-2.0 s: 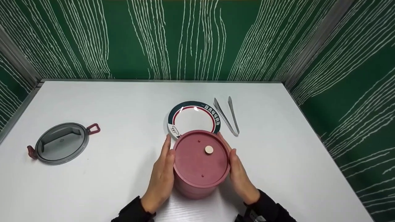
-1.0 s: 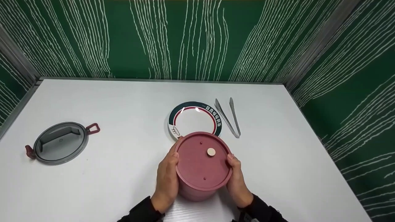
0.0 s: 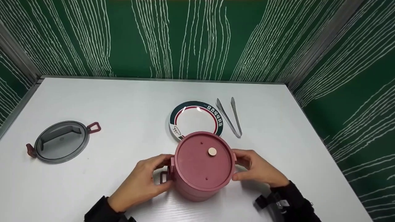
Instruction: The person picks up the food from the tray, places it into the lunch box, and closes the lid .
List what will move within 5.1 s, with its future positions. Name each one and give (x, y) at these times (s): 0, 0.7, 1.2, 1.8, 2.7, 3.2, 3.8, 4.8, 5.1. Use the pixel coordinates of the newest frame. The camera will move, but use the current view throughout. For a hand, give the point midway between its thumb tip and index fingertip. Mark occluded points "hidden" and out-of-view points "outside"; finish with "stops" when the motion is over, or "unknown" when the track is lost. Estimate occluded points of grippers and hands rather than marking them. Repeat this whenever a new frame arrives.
left hand: (185, 169) (181, 174) (181, 172) (175, 134) (190, 140) (189, 141) stops
right hand: (232, 162) (232, 167) (231, 169) (236, 133) (227, 147) (227, 146) (228, 145) (228, 142) (228, 141)

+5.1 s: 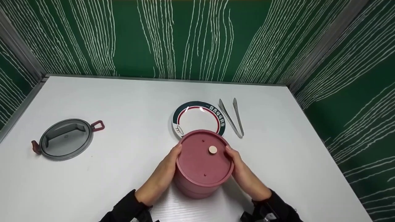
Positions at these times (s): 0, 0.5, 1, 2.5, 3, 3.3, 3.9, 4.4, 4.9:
gray transparent lid with handle and red clips: (66, 139) (66, 139) (66, 139) (66, 139) (66, 139) (66, 139) (66, 139) (66, 139) (76, 138)
left hand: (190, 140) (190, 144) (174, 173) (182, 169) (182, 169) (182, 168) (177, 164) (123, 131) (82, 126)
right hand: (230, 141) (232, 145) (229, 173) (226, 168) stops

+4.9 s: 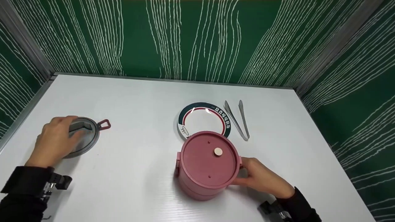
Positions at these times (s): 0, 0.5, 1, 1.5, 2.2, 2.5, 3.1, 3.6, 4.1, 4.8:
gray transparent lid with handle and red clips: (83, 136) (78, 137) (76, 138) (78, 135) (115, 122) (149, 129) (205, 147) (218, 157) (216, 159) (212, 159)
left hand: (89, 124) (77, 129) (77, 129) (76, 127) (113, 115) (147, 120) (201, 137) (219, 147) (217, 150) (203, 153)
right hand: (231, 173) (231, 172) (231, 173) (232, 167) (242, 161) (245, 155) (246, 150) (246, 152) (242, 155) (242, 157)

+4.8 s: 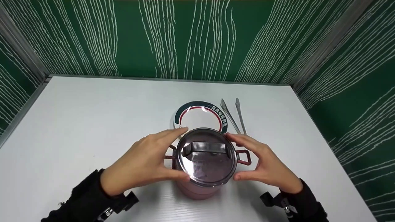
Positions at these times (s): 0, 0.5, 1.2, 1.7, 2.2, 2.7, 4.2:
left hand: (198, 151) (193, 156) (188, 138) (186, 136) (189, 138) stops
right hand: (238, 155) (236, 154) (244, 135) (241, 132) (233, 135) (233, 137) (229, 137)

